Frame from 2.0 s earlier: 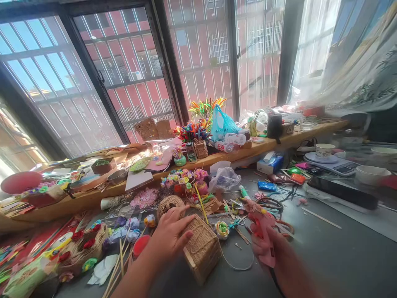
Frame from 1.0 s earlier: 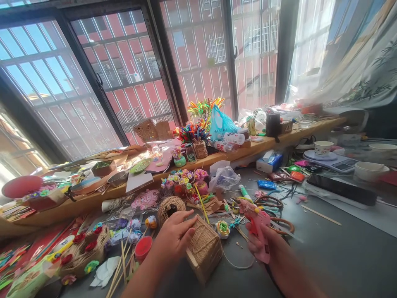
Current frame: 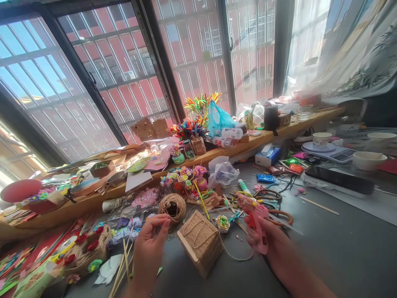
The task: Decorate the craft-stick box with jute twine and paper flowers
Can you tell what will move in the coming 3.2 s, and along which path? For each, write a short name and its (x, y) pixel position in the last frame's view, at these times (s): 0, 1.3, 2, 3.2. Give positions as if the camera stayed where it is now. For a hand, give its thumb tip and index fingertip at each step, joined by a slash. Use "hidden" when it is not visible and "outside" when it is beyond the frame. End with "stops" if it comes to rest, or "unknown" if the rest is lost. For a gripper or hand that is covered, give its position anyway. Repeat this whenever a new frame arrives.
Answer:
left hand: (167, 222)/(167, 218) (148, 233)/(144, 236) (129, 236)/(131, 255) (188, 239)/(189, 229)

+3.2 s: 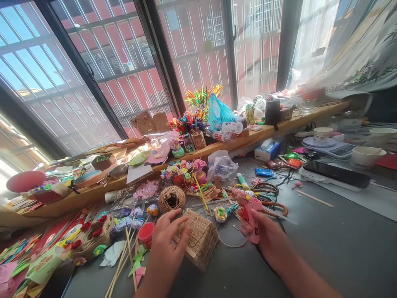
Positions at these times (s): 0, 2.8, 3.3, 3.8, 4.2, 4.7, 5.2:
pink hot glue gun: (249, 214) hidden (325, 225) (324, 229) stops
blue smartphone: (57, 282) (57, 282) (88, 288) (117, 293) (160, 275) (164, 285) (166, 287)

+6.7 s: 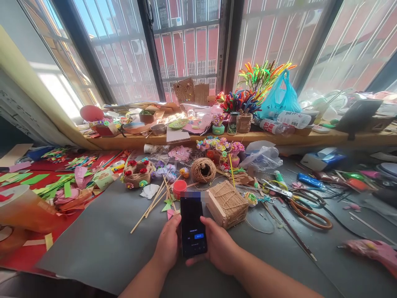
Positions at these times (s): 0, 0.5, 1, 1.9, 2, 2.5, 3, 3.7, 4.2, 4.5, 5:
blue smartphone: (194, 224) (194, 225) (194, 225) (196, 232) (196, 232) (196, 233) (196, 232) (195, 233) (195, 229) (194, 229) (191, 222)
right hand: (198, 218)/(182, 222) (199, 226)/(187, 221) (200, 237)/(188, 223) (200, 223)/(185, 226) (200, 223)/(185, 226) (201, 214)/(184, 220) (201, 217)/(185, 224) (200, 221)/(186, 226) (200, 237)/(190, 227) (202, 236)/(190, 226) (199, 224)/(186, 222)

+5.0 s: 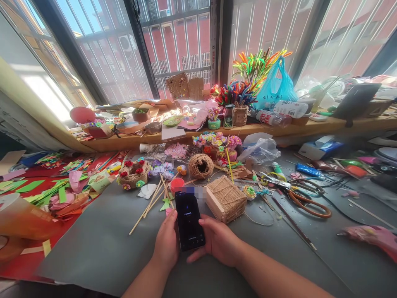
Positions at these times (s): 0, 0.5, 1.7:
blue smartphone: (189, 219) (190, 220) (161, 206)
left hand: (180, 210)/(186, 209) (180, 209)/(188, 207) (151, 204)/(153, 194)
right hand: (197, 221)/(184, 220) (201, 208)/(181, 216) (190, 240)/(193, 251)

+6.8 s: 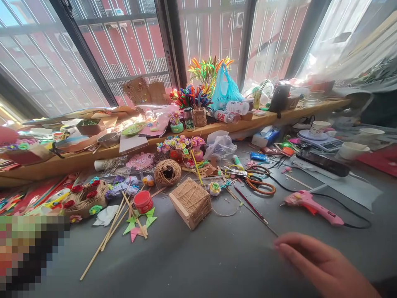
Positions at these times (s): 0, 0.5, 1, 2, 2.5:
jute-covered craft-stick box: (190, 204) (190, 204) (189, 203) (181, 197) (176, 196)
right hand: (278, 250)/(276, 254) (234, 236)/(232, 239) (205, 217)/(207, 221) unknown

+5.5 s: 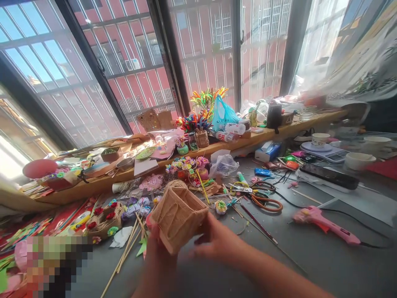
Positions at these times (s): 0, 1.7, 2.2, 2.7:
jute-covered craft-stick box: (179, 219) (159, 220) (165, 224) (172, 228)
left hand: (154, 220)/(164, 206) (144, 223)/(157, 208) unknown

